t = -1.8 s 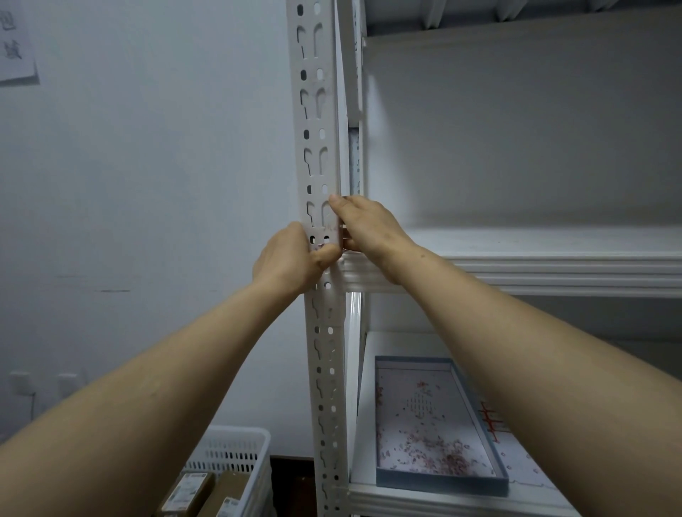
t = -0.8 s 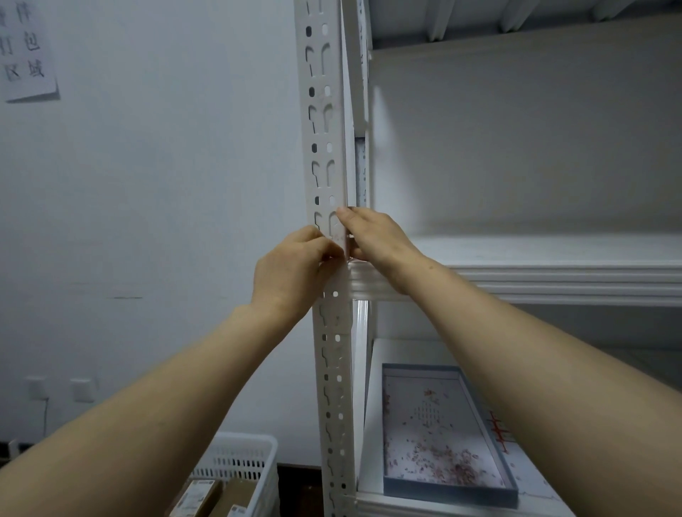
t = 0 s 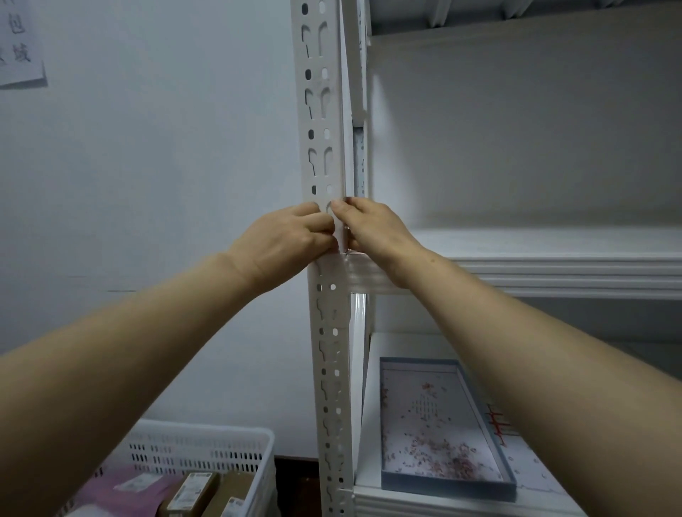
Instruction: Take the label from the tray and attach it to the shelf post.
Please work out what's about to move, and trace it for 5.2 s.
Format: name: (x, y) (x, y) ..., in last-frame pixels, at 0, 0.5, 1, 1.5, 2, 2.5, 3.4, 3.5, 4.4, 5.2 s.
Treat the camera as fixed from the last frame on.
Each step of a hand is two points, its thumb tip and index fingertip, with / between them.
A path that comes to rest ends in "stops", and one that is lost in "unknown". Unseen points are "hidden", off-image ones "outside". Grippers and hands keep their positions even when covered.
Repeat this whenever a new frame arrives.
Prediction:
left hand: (329, 238)/(336, 246) (321, 238)/(326, 241) (355, 259)/(318, 225) (347, 265)/(331, 235) (346, 265)/(329, 234) (342, 266)/(330, 239) (350, 262)/(327, 234) (348, 264)/(327, 234) (347, 263)/(327, 238) (349, 300)/(344, 276)
right hand: (329, 198)/(321, 209) (331, 194)/(320, 213) (334, 231)/(351, 206) (330, 235)/(335, 243) (324, 240)/(334, 245) (320, 243)/(334, 248) (334, 222)/(342, 239) (328, 225)/(338, 239) (332, 230)/(332, 232) (386, 291)/(384, 307)

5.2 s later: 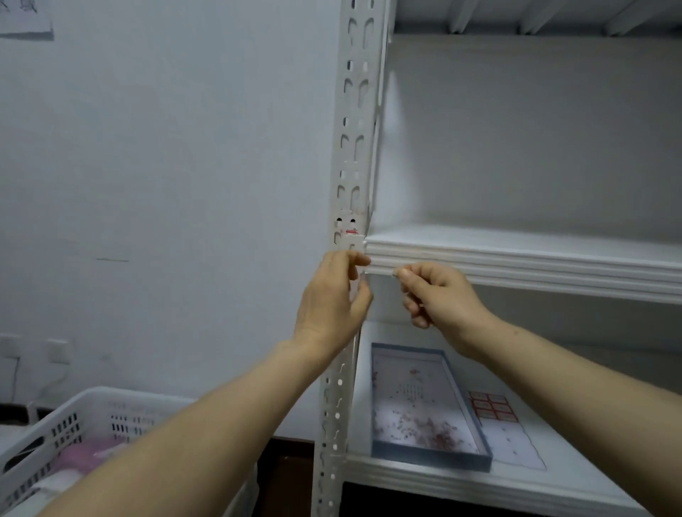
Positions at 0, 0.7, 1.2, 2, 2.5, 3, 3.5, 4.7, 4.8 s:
left hand: (366, 277)/(363, 256) (450, 319)/(447, 311) (437, 331)/(438, 339) (424, 337)/(424, 354) (424, 362)/(427, 364) (430, 366)/(426, 379) (426, 377)/(416, 379) (393, 249)/(377, 230) (363, 227)/(325, 193)
right hand: (399, 273)/(399, 286) (449, 324)/(449, 327) (451, 350)/(438, 337) (441, 360)/(437, 347) (448, 362)/(441, 354) (447, 365)/(438, 361) (439, 363)/(441, 366) (403, 274)/(392, 274) (394, 243)/(385, 240)

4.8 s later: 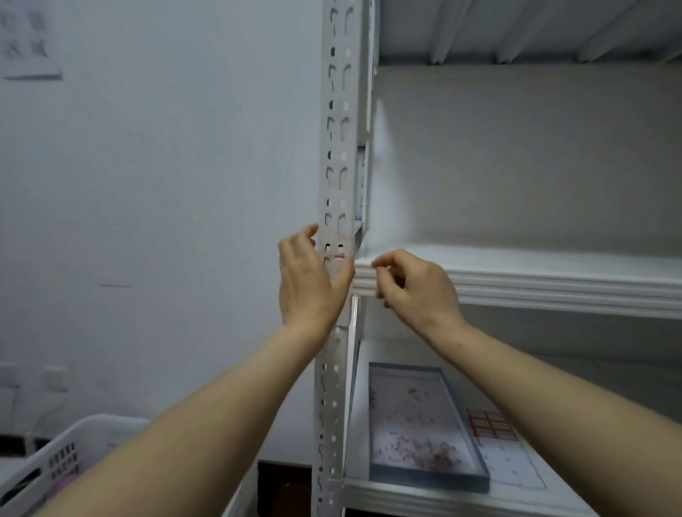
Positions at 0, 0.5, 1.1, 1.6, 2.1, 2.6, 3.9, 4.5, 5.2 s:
left hand: (349, 252)/(312, 220) (343, 252)/(340, 255) (341, 252)/(338, 260) (346, 254)/(347, 253) (346, 253)/(341, 232) (339, 253)/(327, 237) (341, 277)/(340, 257) (343, 272)/(341, 265) (346, 274)/(342, 269)
right hand: (378, 266)/(370, 263) (363, 241)/(350, 247) (354, 244)/(342, 243) (355, 247)/(337, 243) (353, 246)/(335, 241) (351, 245)/(335, 243) (339, 253)/(334, 236) (327, 254)/(340, 244) (330, 251)/(337, 248)

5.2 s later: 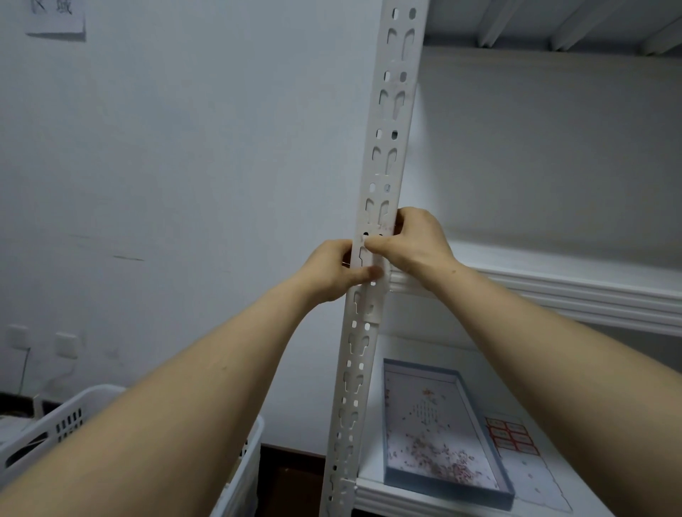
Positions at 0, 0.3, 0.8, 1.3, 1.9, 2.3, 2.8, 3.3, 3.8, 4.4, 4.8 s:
small red and white label scrap: hidden hidden hidden hidden hidden hidden (412, 275) (459, 319) (475, 338) hidden hidden
left hand: (384, 268)/(378, 262) (383, 268)/(376, 266) (382, 271)/(377, 261) (382, 270)/(375, 263) (383, 268)/(371, 269) (384, 267)/(369, 269) (368, 268)/(353, 245) (470, 318)/(458, 302) (469, 327)/(473, 339) (467, 350)/(465, 366) (480, 384)/(463, 393)
right hand: (369, 241)/(376, 239) (369, 239)/(379, 238) (387, 240)/(383, 227) (397, 228)/(398, 250) (382, 224)/(386, 237) (376, 229)/(380, 233) (414, 271)/(411, 282) (453, 326)/(449, 322) (476, 364)/(474, 339) (485, 387)/(475, 373) (486, 391)/(474, 381)

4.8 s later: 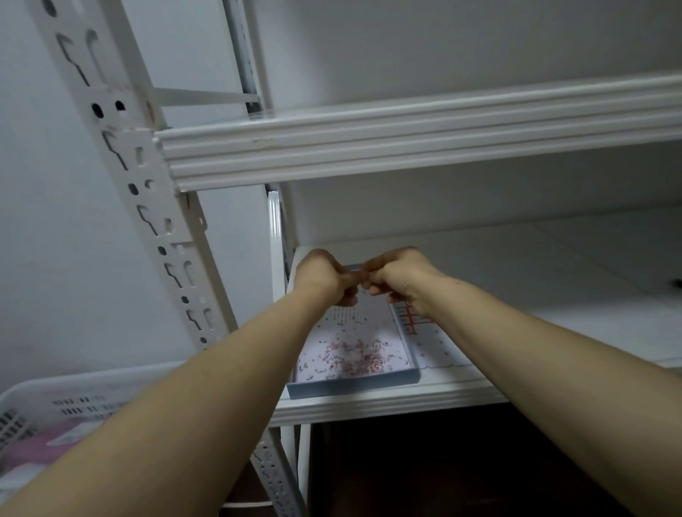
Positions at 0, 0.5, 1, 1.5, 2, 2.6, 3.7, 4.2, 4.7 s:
left hand: (368, 273)/(353, 287) (361, 258)/(345, 293) (330, 265)/(330, 256) (284, 208)/(280, 234) (184, 170)/(67, 123) (191, 182)/(151, 150) (43, 144)/(45, 116) (110, 131)/(115, 113) (121, 123)/(114, 117)
right hand: (375, 279)/(361, 272) (370, 281)/(365, 283) (367, 284)/(361, 286) (291, 206)/(282, 227) (119, 110)/(144, 52) (104, 124)/(131, 104) (78, 37)/(74, 28) (160, 61)/(148, 48) (161, 66)/(139, 51)

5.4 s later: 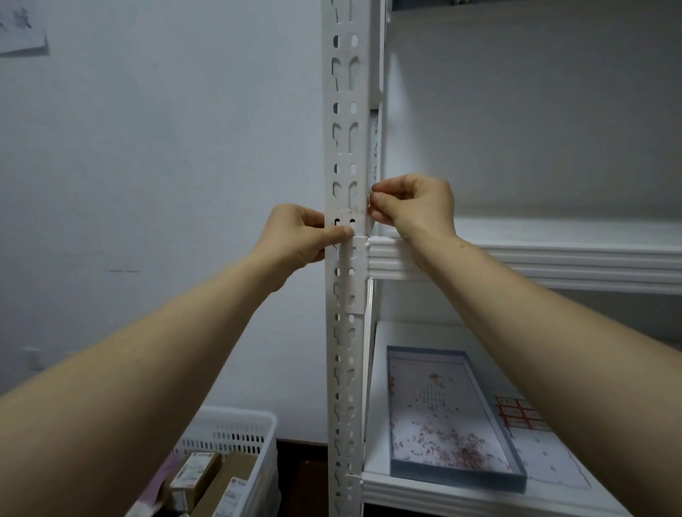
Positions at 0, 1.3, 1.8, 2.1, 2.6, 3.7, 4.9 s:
left hand: (352, 232)/(348, 232) (360, 227)/(353, 226) (356, 233)/(355, 227) (360, 227)/(357, 229) (365, 230)/(363, 230) (365, 222)/(315, 186) (336, 234)/(342, 221)
right hand: (374, 200)/(372, 192) (373, 199)/(370, 193) (373, 200)/(371, 193) (372, 199)/(372, 193) (371, 203)/(371, 195) (371, 230)/(367, 218) (371, 198)/(374, 191)

